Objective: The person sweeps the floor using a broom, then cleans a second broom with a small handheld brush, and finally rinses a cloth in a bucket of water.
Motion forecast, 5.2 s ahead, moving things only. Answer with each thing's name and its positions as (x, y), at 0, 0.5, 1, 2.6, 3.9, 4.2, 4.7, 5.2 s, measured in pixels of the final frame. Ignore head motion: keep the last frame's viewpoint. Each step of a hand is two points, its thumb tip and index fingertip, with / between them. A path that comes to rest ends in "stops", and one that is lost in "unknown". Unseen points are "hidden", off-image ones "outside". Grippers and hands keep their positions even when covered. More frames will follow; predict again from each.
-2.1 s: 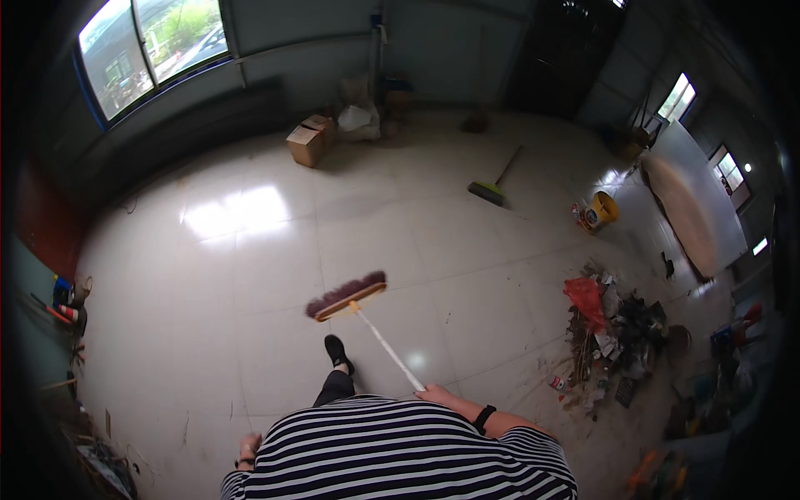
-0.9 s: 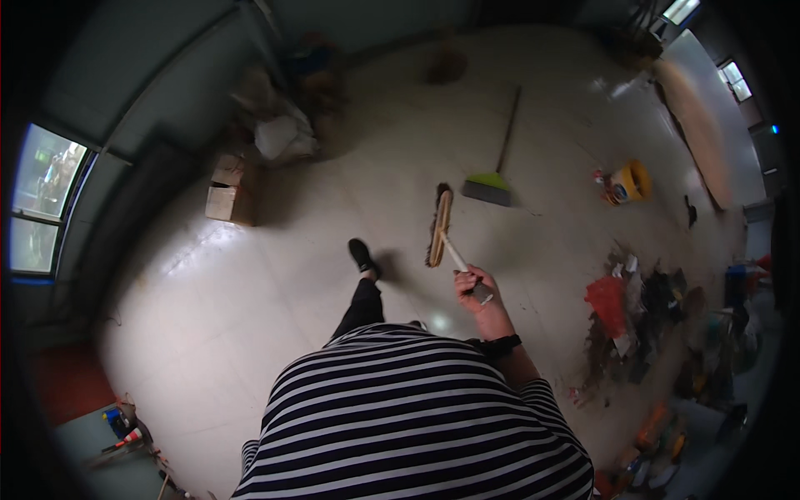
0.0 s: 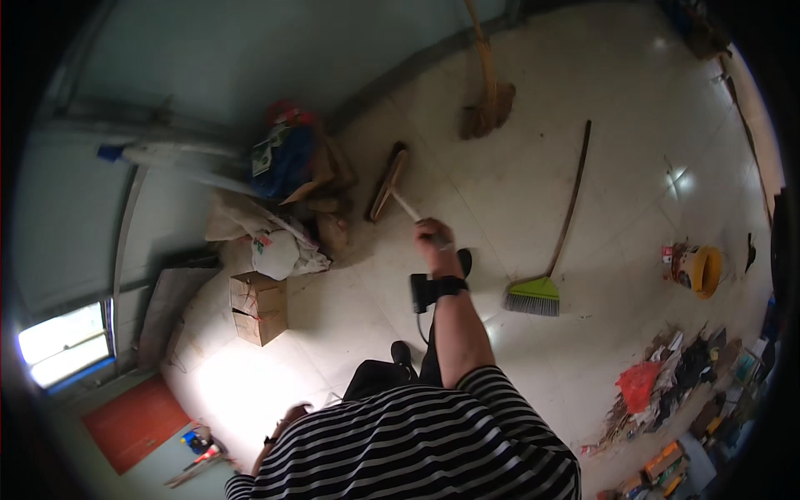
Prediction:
push broom with dark bristles and white handle: (402, 203) (495, 216) (539, 193) (482, 51) (596, 27) (593, 36) (689, 152) (645, 62)
straw broom with wooden handle: (485, 60) (485, 60) (485, 60) (323, 81) outside outside outside outside
left hand: (288, 385)/(289, 382) (334, 175)/(331, 162) outside (301, 39)/(303, 44) outside outside outside outside
right hand: (431, 218)/(436, 228) (514, 269)/(518, 278) (549, 230)/(550, 234) (511, 67)/(516, 72) (617, 49)/(619, 51) (620, 61)/(624, 65) (686, 158)/(689, 160) (660, 90)/(659, 92)

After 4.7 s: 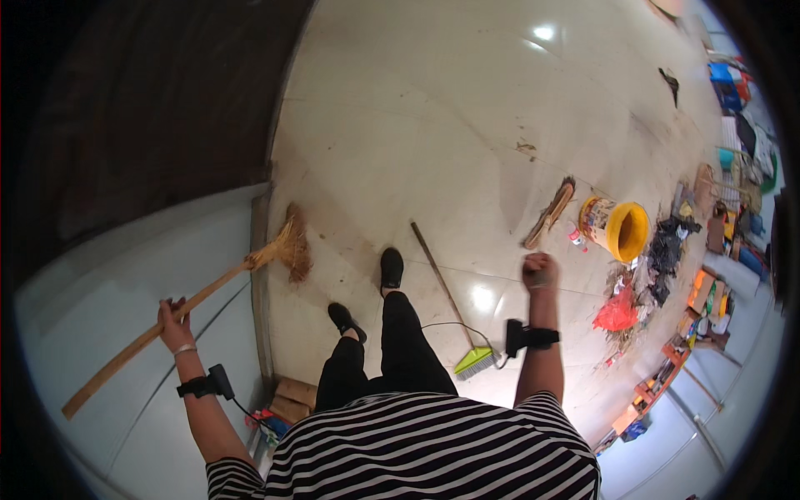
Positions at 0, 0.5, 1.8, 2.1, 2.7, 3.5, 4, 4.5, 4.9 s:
push broom with dark bristles and white handle: (545, 230) (415, 135) (541, 279) (395, 310) (305, 296) (259, 286) (229, 279) (220, 271) (220, 271)
straw broom with wooden handle: (212, 287) (218, 286) (202, 329) (198, 338) (179, 365) (229, 383) (223, 387) (231, 380) (232, 361)
left hand: (160, 299)/(169, 296) (153, 310)/(160, 307) (157, 347)/(164, 343) (165, 342)/(173, 339) (165, 350)/(175, 346) (207, 378)/(218, 379) (222, 374)/(223, 374) (222, 379)/(219, 377) (269, 393)/(266, 387)
right hand: (542, 249)/(545, 257) (467, 162)/(468, 165) (531, 331)/(534, 318) (417, 363)/(421, 371) (305, 341)/(308, 324) (214, 307)/(221, 318) (181, 297)/(187, 292) (316, 288)/(318, 283) (445, 334)/(445, 336)

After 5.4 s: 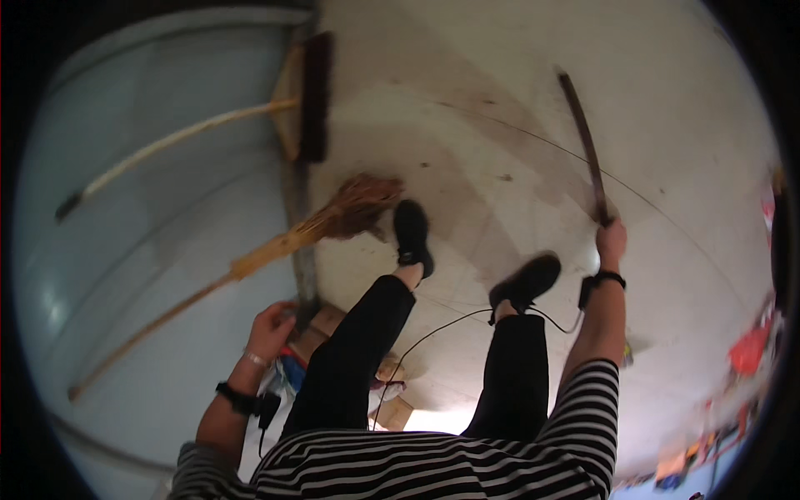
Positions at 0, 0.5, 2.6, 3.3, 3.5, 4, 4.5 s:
green broom with dark handle: (605, 222) outside (152, 338) (152, 338) (152, 338) hidden hidden
left hand: (292, 321)/(292, 300) (304, 377)/(309, 369) (339, 422)/(346, 419) (239, 326)/(253, 299) (320, 330)/(350, 254) unknown
right hand: (604, 221)/(611, 219) (601, 277)/(612, 265) (404, 326)/(404, 318) (574, 455)/(570, 451) (641, 467)/(643, 452) (584, 442)/(579, 444) (715, 398)/(715, 397)

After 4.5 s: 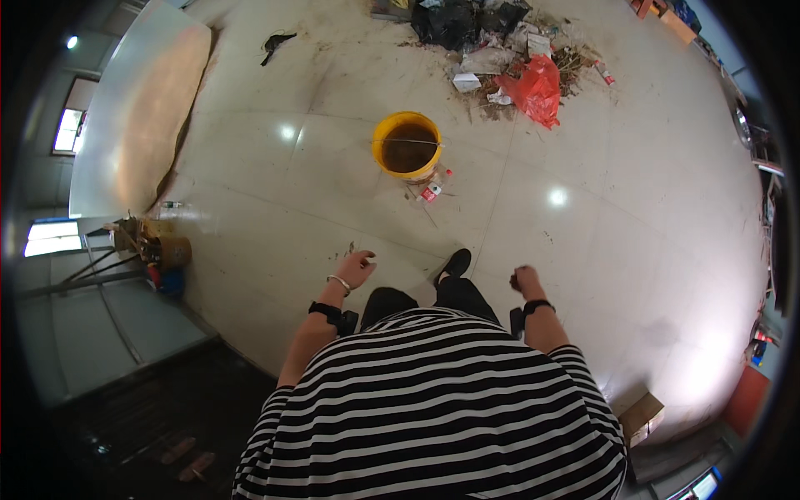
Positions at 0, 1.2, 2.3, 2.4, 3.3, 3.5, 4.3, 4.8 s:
clear plastic bottle with red cap: (434, 187) (435, 187) (492, 158) (494, 157) (510, 154) stops
left hand: (370, 260)/(368, 252) (429, 205)/(421, 193) (447, 189)/(450, 177) (442, 186)/(445, 175) (413, 148)/(409, 132) (418, 144)/(416, 130) (390, 163)/(392, 156) (401, 156)/(399, 153)
right hand: (514, 265)/(512, 269) (473, 180)/(472, 179) (493, 155)/(500, 150) (495, 155)/(502, 150) (452, 154)/(451, 144) (422, 156)/(423, 148) (423, 162)/(426, 159) (429, 160)/(431, 153)

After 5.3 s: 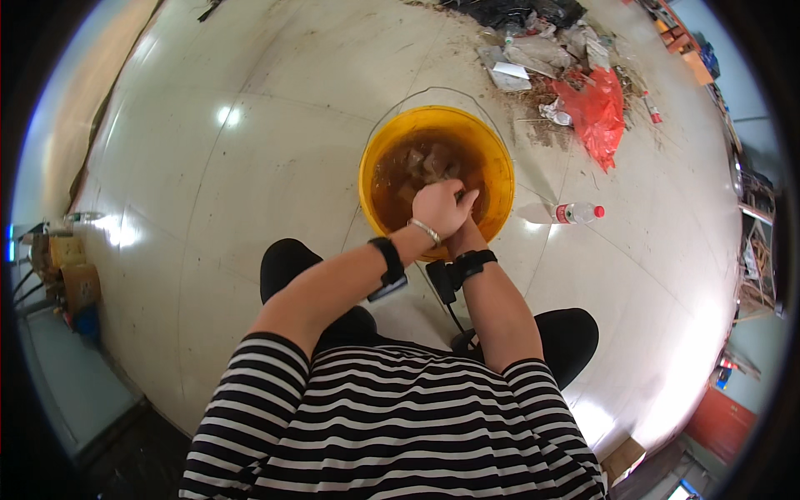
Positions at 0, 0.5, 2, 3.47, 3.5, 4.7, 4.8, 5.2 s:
grey-brown cloth: (432, 167) (434, 184) (434, 176) (446, 193) (450, 193) (449, 195) (456, 196) (453, 165)
left hand: (473, 190)/(459, 191) (417, 170)/(408, 163) (416, 214)/(435, 184) (426, 193)/(436, 178) (433, 192)/(444, 175) (415, 191)/(418, 175) (422, 180)/(429, 165) (434, 180)/(436, 152)
right hand: (461, 180)/(443, 174) (455, 174)/(437, 176) (469, 172)/(454, 182) (477, 170)/(447, 171) (477, 170)/(446, 170) (468, 171)/(458, 178) (475, 170)/(463, 176) (526, 134)/(495, 131)

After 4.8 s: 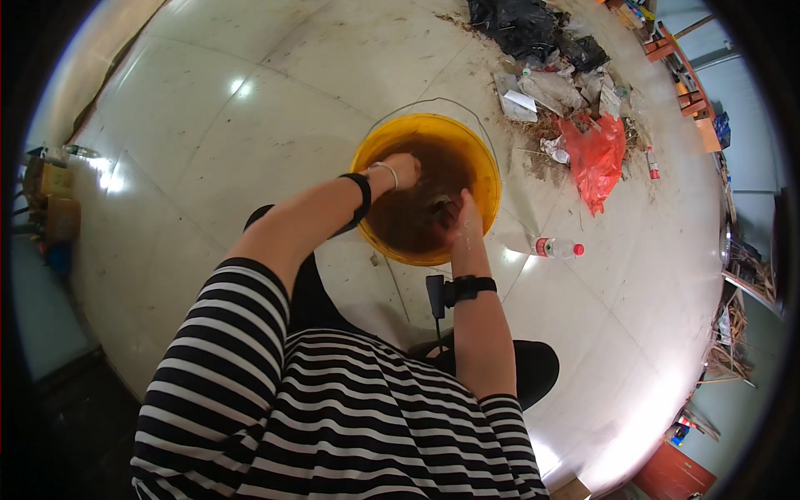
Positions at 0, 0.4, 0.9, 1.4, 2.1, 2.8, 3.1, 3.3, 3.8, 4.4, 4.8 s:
grey-brown cloth: (440, 207) (443, 176) (463, 209) (448, 189) (416, 188) (455, 201) (418, 198) (411, 199) (415, 207) (457, 219) (432, 200)
left hand: (411, 186)/(420, 173) (421, 186)/(429, 161) (467, 207)/(453, 202) (444, 198)/(448, 190) (419, 199)/(414, 163) (475, 202)/(460, 195) (434, 166)/(417, 166) (405, 181)/(403, 155) (397, 214)/(400, 199) (483, 242)/(477, 218) (450, 207)/(435, 198)
right hand: (464, 185)/(451, 189) (519, 158)/(489, 150) (454, 191)/(435, 184) (466, 173)/(443, 170) (433, 169)/(422, 170) (464, 183)/(449, 180) (442, 178)/(432, 172) (454, 182)/(449, 176) (439, 186)/(434, 187) (470, 197)/(449, 197) (452, 204)/(428, 199)

